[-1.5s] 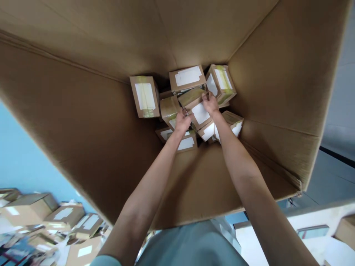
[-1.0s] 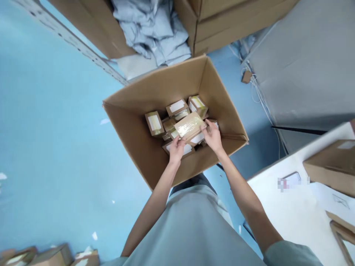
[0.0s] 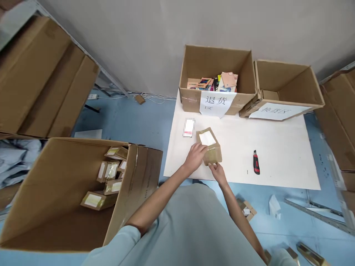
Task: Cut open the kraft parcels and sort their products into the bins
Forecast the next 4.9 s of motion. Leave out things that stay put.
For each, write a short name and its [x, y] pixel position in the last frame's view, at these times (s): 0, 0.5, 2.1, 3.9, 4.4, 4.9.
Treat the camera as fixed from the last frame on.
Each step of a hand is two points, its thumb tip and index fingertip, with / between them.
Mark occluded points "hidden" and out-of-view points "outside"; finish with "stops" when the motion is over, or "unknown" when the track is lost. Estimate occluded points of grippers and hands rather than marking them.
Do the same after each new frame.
kraft parcel with white label: [209, 146] [209, 151] hidden [237, 154] stops
kraft parcel with yellow-taped label: hidden hidden [113, 188] [215, 153] [220, 148] [220, 148]
left hand: [201, 153]/[211, 149] [187, 169]/[193, 167] [111, 194]/[111, 194] [213, 147]/[210, 138] [189, 163]/[189, 159] [112, 194]/[116, 191]
right hand: [208, 161]/[209, 163] [207, 157]/[206, 157] [111, 184]/[113, 183] [224, 143]/[221, 137] [196, 156]/[196, 152] [125, 179]/[134, 175]

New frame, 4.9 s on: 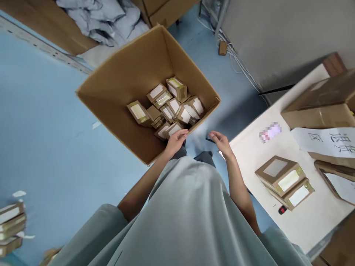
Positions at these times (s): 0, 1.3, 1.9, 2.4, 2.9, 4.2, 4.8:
kraft parcel with torn white label: [195, 106] [190, 105] [179, 100] [202, 95] [263, 163] [281, 171] [281, 171]
left hand: [189, 135]/[189, 132] [190, 106]/[188, 106] [177, 106]/[172, 101] [199, 109]/[187, 80] [269, 163]/[271, 145] [191, 138]/[192, 134] [162, 132]/[163, 131]
right hand: [210, 133]/[208, 133] [191, 102]/[192, 100] [182, 101]/[186, 98] [213, 103]/[226, 86] [281, 166]/[287, 157] [208, 138]/[206, 137] [181, 120]/[179, 119]

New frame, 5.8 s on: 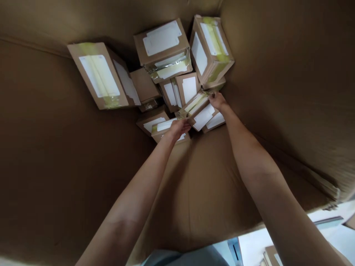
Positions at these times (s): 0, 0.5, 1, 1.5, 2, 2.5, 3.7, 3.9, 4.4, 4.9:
kraft parcel with white label: outside outside outside outside outside outside outside outside outside [293, 261]
kraft parcel with torn white label: outside outside outside outside outside outside outside outside [300, 253] [309, 253]
long kraft parcel with shiny tape and labels: [199, 110] [198, 126] [210, 117] [206, 106] [202, 107] [194, 138] outside outside outside [293, 265]
left hand: [189, 119]/[189, 119] [202, 130]/[200, 128] [176, 138]/[171, 138] [192, 120]/[190, 119] [193, 120]/[191, 119] [163, 156]/[162, 148] outside outside outside/[289, 248] outside/[297, 248]

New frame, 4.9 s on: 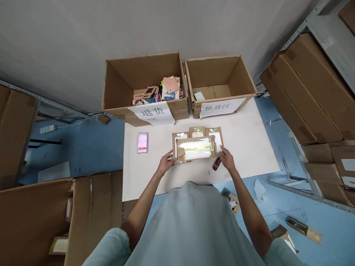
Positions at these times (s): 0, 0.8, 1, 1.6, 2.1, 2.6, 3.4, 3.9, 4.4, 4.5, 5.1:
kraft parcel with white label: [216, 137] [227, 121] [228, 124] stops
kraft parcel with yellow-taped label: [197, 132] [211, 115] [211, 118] [211, 128] stops
kraft parcel with torn white label: [178, 140] [190, 124] [194, 132] stops
long kraft parcel with shiny tape and labels: [196, 149] [209, 128] [211, 129] [180, 171] [180, 176] [179, 173] [184, 167] stops
left hand: [178, 159]/[174, 149] [196, 145]/[190, 134] [199, 143]/[196, 132] [166, 180]/[165, 168] [167, 195]/[167, 183] [169, 189]/[167, 177] [176, 186]/[171, 174] [177, 184]/[176, 178] [177, 183]/[174, 175] [178, 185]/[175, 176] [177, 188]/[174, 178]
right hand: [219, 154]/[219, 146] [226, 137]/[225, 127] [224, 139]/[221, 133] [193, 176]/[194, 167] [194, 182]/[195, 176] [191, 180]/[193, 170] [197, 178]/[199, 163] [197, 174]/[197, 169] [199, 171]/[200, 165] [199, 172]/[199, 166] [197, 179]/[200, 164]

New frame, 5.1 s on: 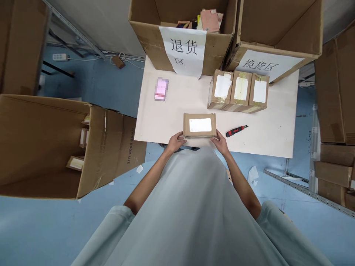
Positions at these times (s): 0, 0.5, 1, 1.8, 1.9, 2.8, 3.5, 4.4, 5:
kraft parcel with white label: [259, 92] [259, 92] [259, 92] [259, 92] [259, 92] [259, 92] [259, 92] [249, 91] [245, 88]
kraft parcel with yellow-taped label: [241, 90] [241, 90] [241, 90] [241, 90] [241, 90] [241, 90] [241, 90] [231, 87] [225, 86]
kraft parcel with torn white label: [221, 89] [221, 89] [221, 89] [221, 89] [221, 89] [221, 89] [221, 89] [211, 87] [206, 85]
long kraft parcel with shiny tape and labels: [200, 126] [199, 123] [208, 124] [190, 125] [186, 126] [200, 135] [195, 123] stops
left hand: [187, 141]/[185, 132] [187, 129]/[183, 122] [202, 135]/[203, 126] [175, 129]/[174, 127] [171, 130]/[170, 128] [184, 144]/[182, 142] [179, 123]/[179, 123] [204, 102]/[204, 99] [183, 116]/[178, 114]
right hand: [210, 138]/[214, 128] [211, 126]/[215, 119] [223, 127]/[224, 125] [201, 126]/[203, 126] [192, 127]/[194, 128] [214, 138]/[217, 142] [210, 123]/[213, 127] [245, 98]/[248, 99] [232, 128]/[241, 131]

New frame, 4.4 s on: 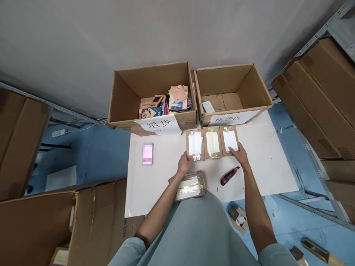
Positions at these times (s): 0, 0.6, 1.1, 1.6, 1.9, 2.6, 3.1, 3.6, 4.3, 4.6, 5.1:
red and black utility knife: [229, 175] [231, 178] [227, 187] [203, 188] [183, 196] [176, 195] [206, 191] [186, 194] [207, 190] [209, 189] [213, 188]
left hand: [192, 159]/[191, 154] [174, 179]/[170, 175] [178, 190]/[175, 185] [179, 190]/[178, 184] [181, 191]/[179, 183] [181, 190]/[179, 180] stops
right hand: [229, 146]/[233, 143] [228, 173]/[238, 173] [225, 181]/[229, 180] [205, 182]/[211, 180] [188, 190]/[191, 182] [184, 191]/[190, 184] [212, 185]/[216, 181] [195, 188]/[193, 183] [214, 185]/[213, 186] [216, 185]/[215, 186] [215, 187]/[216, 183]

